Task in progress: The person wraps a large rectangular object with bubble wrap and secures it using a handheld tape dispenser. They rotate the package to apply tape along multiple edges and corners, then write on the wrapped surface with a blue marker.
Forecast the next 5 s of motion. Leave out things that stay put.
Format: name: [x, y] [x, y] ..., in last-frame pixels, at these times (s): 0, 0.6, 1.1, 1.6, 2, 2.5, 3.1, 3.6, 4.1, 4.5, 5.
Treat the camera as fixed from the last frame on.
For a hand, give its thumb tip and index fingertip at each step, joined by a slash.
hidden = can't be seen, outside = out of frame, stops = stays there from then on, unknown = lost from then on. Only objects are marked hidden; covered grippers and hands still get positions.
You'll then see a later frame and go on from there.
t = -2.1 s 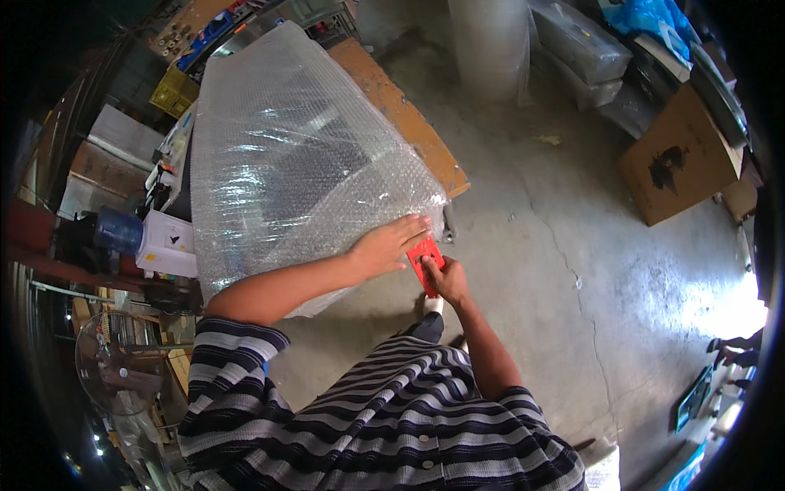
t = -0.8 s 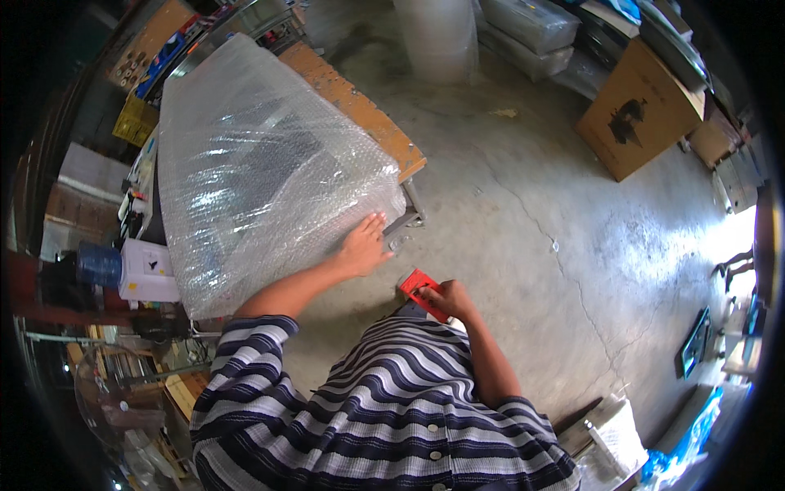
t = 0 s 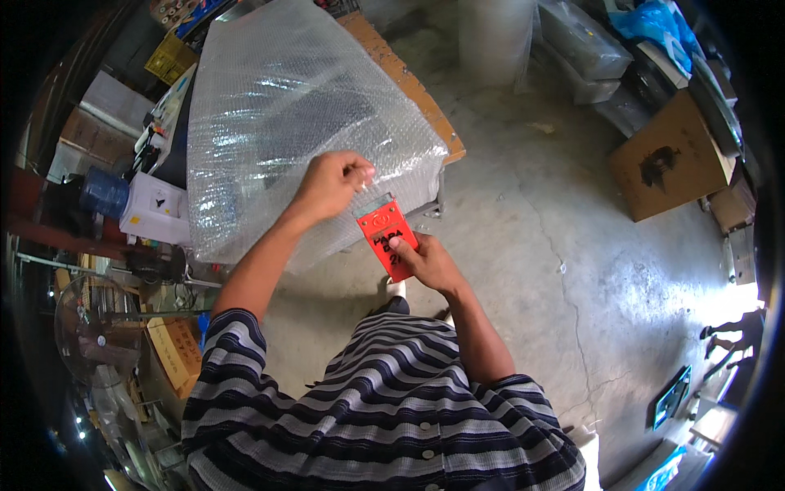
red tape dispenser: [389, 238] [381, 224] [382, 229] [393, 243] [408, 260] [427, 282] [382, 271] [350, 255] [345, 251] [350, 258] [357, 262]
left hand: [367, 173]/[367, 175] [361, 158]/[357, 120] [371, 203]/[380, 168] [356, 235]/[380, 205] [352, 231]/[375, 207] [369, 248]/[373, 217] [353, 238]/[363, 236] [314, 181]/[313, 181] [319, 179]/[320, 143] unknown
right hand: [393, 240]/[394, 251] [384, 221]/[391, 247] [381, 226]/[383, 239] [389, 237]/[410, 255] [409, 265]/[417, 263] [428, 277]/[436, 294] [386, 281]/[394, 278] [350, 258]/[366, 265] [345, 251]/[354, 264] [351, 259]/[362, 273] [349, 255]/[358, 260]

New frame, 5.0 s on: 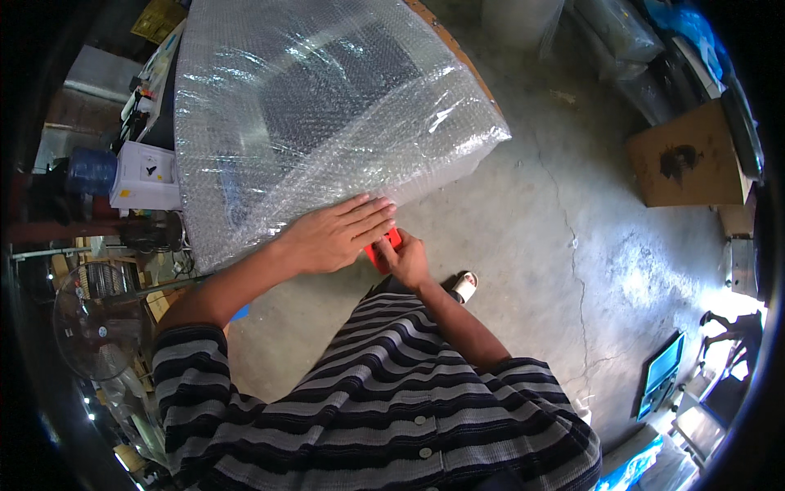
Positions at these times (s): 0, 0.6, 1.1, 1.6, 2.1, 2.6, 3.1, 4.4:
red tape dispenser: [384, 245] [393, 245] [410, 279] [430, 285] [371, 285] [332, 262] [343, 259] [349, 264]
left hand: [359, 247]/[389, 215] [347, 228]/[372, 201] [348, 226]/[367, 200] [379, 267]/[374, 256] [338, 238]/[341, 239] [287, 178]/[290, 137] [304, 246]/[325, 215] [317, 265]/[341, 240]
right hand: [376, 238]/[384, 242] [388, 246]/[409, 256] [412, 281]/[419, 271] [432, 291]/[446, 292] [372, 296]/[388, 290] [331, 264]/[340, 275] [337, 256]/[347, 264] [341, 256]/[369, 268]

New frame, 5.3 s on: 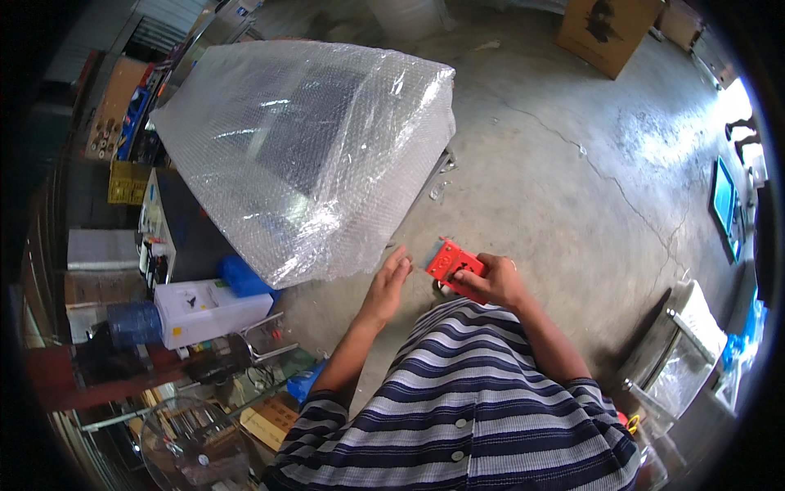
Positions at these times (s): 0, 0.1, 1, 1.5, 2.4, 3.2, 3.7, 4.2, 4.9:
red tape dispenser: [456, 269] [442, 272] [375, 273] [396, 301] [341, 347] [226, 307] [171, 245] [154, 198] [158, 191]
empty tape core: hidden hidden hidden [387, 273] [295, 359] [206, 322] [162, 260] [141, 219] [132, 199]
left hand: [407, 263]/[405, 250] [402, 259]/[412, 247] [329, 235]/[325, 239] [285, 297]/[278, 294] [314, 360]/[307, 344] [207, 325]/[212, 321] [162, 270]/[167, 268] [140, 224]/[143, 224] [141, 213]/[143, 214]
right hand: [457, 275]/[474, 274] [447, 282]/[462, 272] [377, 282]/[391, 274] [412, 333]/[429, 296] [367, 381]/[342, 353] [226, 311]/[231, 304] [167, 241]/[177, 244] [150, 198]/[160, 198] [154, 179]/[161, 192]

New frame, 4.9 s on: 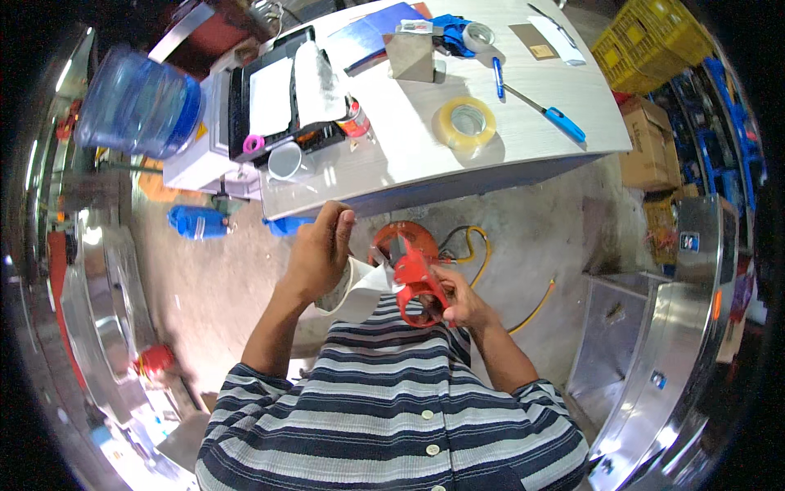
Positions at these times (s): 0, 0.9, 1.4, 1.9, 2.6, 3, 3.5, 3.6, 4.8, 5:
red tape dispenser: [415, 282] [509, 275] [563, 194] [561, 173] [555, 147] [551, 152] [552, 168] [552, 169] [487, 116] [487, 116]
empty tape core: [351, 290] [386, 200] [395, 169] [402, 151] stops
full roll of clear yellowish tape: [465, 124] [465, 124] [465, 124] [465, 124] [465, 124] [465, 124] [464, 122] [465, 122] [391, 218] [400, 236]
left hand: [349, 215]/[348, 217] [353, 164]/[349, 170] [357, 164]/[353, 172] [350, 172]/[344, 171] [373, 182]/[365, 184] [444, 179]/[432, 171] [476, 146]/[464, 129] [477, 142]/[463, 128] [351, 248]/[371, 216] [379, 292]/[373, 275]
right hand: [440, 316]/[420, 273] [549, 292]/[494, 269] [592, 215]/[544, 211] [595, 196]/[545, 176] [588, 173]/[543, 149] [581, 169]/[547, 149] [575, 186]/[536, 163] [572, 186]/[537, 165] [432, 240]/[411, 185] [435, 252]/[410, 205]

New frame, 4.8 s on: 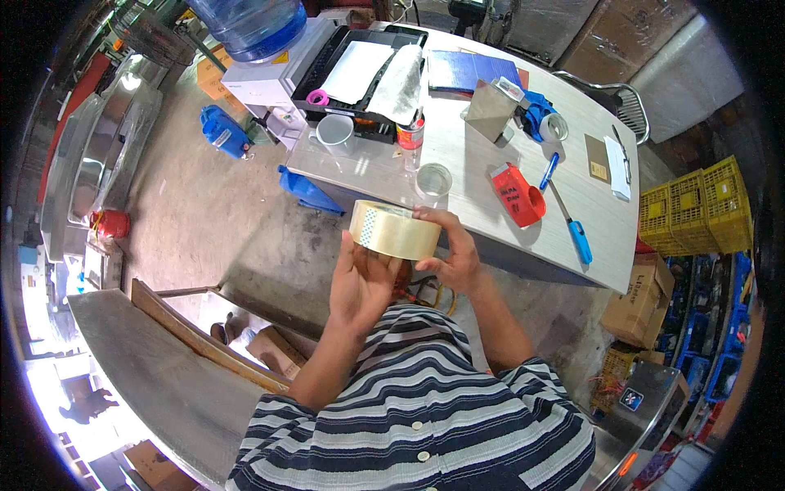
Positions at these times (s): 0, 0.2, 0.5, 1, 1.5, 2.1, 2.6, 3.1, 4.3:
full roll of clear yellowish tape: [395, 231] [394, 249] [371, 285] [366, 316] [348, 329] [354, 324] [361, 315] [357, 305] [344, 308]
left hand: [346, 234]/[378, 219] [347, 285]/[350, 268] [367, 309]/[363, 274] [371, 338]/[361, 304] [349, 327]/[336, 303] [338, 321]/[332, 304] [342, 304]/[346, 284] [331, 287]/[334, 271] [316, 301]/[315, 277]
right hand: [416, 269]/[427, 215] [413, 279]/[415, 230] [393, 311]/[389, 253] [389, 312]/[384, 278] [356, 309]/[355, 287] [345, 287]/[345, 293] [352, 274]/[353, 284] [340, 260]/[347, 274] [328, 273]/[334, 285]

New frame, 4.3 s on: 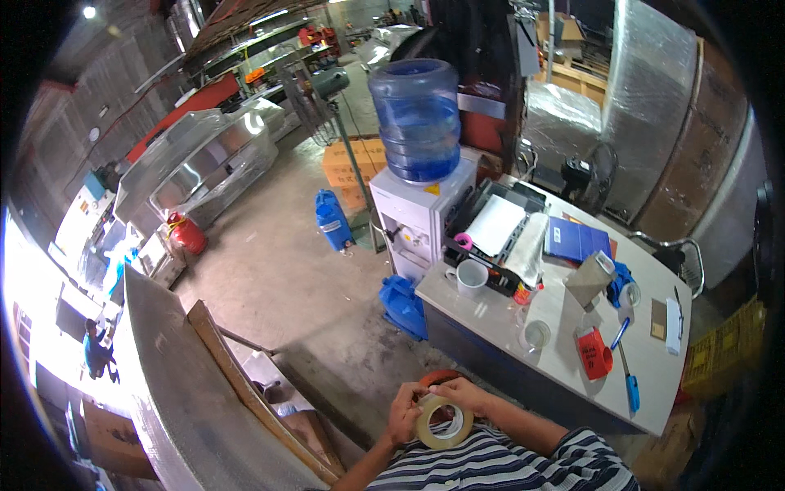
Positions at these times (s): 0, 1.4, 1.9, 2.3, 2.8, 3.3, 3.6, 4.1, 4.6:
full roll of clear yellowish tape: [443, 421] [442, 422] [441, 417] [416, 407] [393, 397] [399, 391] [403, 393] [418, 410] [435, 416]
left hand: [422, 409]/[425, 390] [419, 401]/[424, 396] [416, 400]/[419, 398] [389, 397]/[394, 396] [361, 386]/[368, 386] [365, 376]/[373, 375] [377, 379]/[382, 383] [392, 386]/[391, 386] [411, 397]/[410, 393]
right hand: [432, 389]/[430, 400] [439, 388]/[434, 401] [436, 383]/[430, 399] [413, 380]/[413, 393] [388, 380]/[390, 393] [393, 370]/[393, 383] [394, 369]/[393, 383] [414, 378]/[417, 394] [433, 383]/[431, 395]

